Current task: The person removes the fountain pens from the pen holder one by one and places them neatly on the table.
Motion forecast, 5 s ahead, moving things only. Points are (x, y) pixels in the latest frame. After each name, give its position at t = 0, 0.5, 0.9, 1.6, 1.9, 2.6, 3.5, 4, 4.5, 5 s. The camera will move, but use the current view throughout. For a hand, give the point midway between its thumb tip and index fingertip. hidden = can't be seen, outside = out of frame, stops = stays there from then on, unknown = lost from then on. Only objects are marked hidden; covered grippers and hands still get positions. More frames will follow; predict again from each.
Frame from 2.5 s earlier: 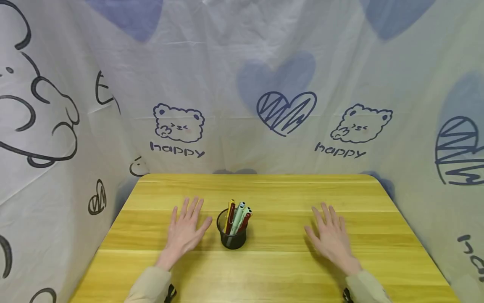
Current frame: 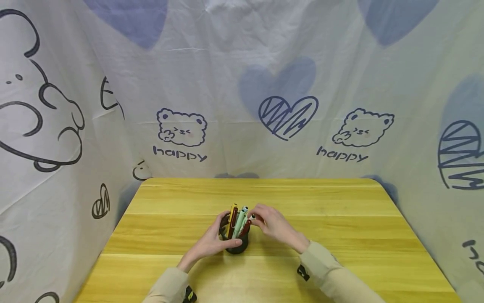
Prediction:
mint green fountain pen: (247, 222) (251, 219) (256, 216) (274, 215) (278, 220) (287, 235) (288, 234) (284, 234) (288, 241) (282, 242)
right hand: (247, 217) (251, 210) (260, 202) (284, 193) (287, 199) (283, 214) (279, 223) (277, 229) stops

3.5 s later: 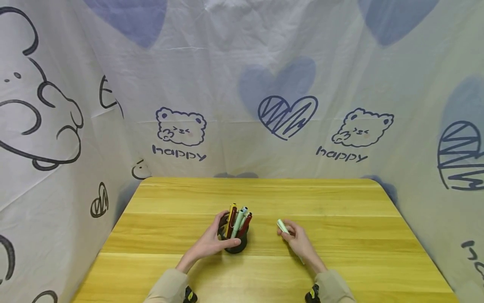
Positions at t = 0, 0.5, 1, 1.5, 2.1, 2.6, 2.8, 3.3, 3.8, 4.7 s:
mint green fountain pen: (287, 234) (283, 234) (286, 241) (281, 242) (278, 240) (279, 240) (279, 240) (279, 240) (278, 240) (280, 256)
right hand: (278, 223) (276, 229) (278, 229) (276, 229) (274, 228) (274, 228) (274, 228) (273, 228) (274, 227) (250, 217)

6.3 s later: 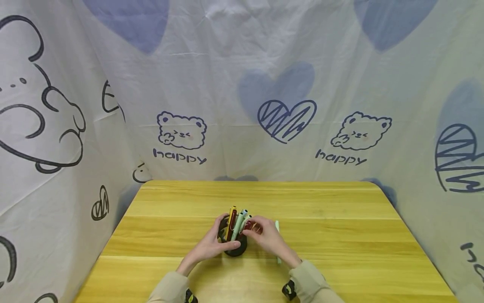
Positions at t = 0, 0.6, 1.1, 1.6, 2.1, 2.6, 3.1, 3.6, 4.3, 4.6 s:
dark red fountain pen: (247, 228) (247, 228) (254, 223) (267, 218) (276, 216) (283, 217) (288, 219) (291, 225) (291, 234) (290, 237)
right hand: (242, 226) (248, 219) (256, 215) (270, 209) (275, 208) (279, 208) (282, 210) (286, 213) (286, 221) (285, 224)

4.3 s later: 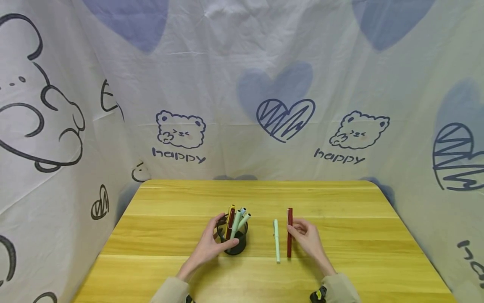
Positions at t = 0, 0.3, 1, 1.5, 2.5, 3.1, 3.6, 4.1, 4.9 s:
right hand: (284, 219) (283, 223) (281, 227) (281, 229) (282, 229) (282, 229) (282, 229) (282, 228) (276, 220)

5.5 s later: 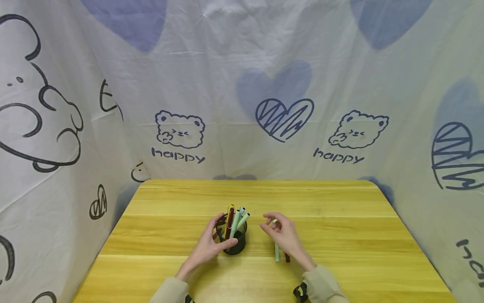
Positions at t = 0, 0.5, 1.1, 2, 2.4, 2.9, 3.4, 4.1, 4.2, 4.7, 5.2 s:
mint green fountain pen: (241, 222) (241, 222) (241, 222) (243, 223) (244, 222) (251, 219) (259, 215) (272, 211) (274, 212) (284, 215) (289, 223)
right hand: (259, 217) (250, 216) (245, 217) (243, 216) (246, 214) (255, 210) (265, 206) (280, 202) (282, 202) (286, 202) (286, 207)

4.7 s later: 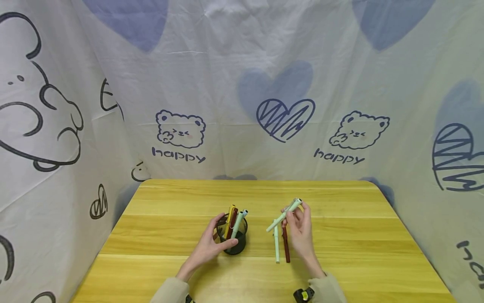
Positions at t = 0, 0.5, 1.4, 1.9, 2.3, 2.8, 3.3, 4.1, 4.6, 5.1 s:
mint green fountain pen: (284, 215) (290, 223) (297, 237) (297, 240) stops
right hand: (287, 202) (287, 207) (290, 221) (290, 225) stops

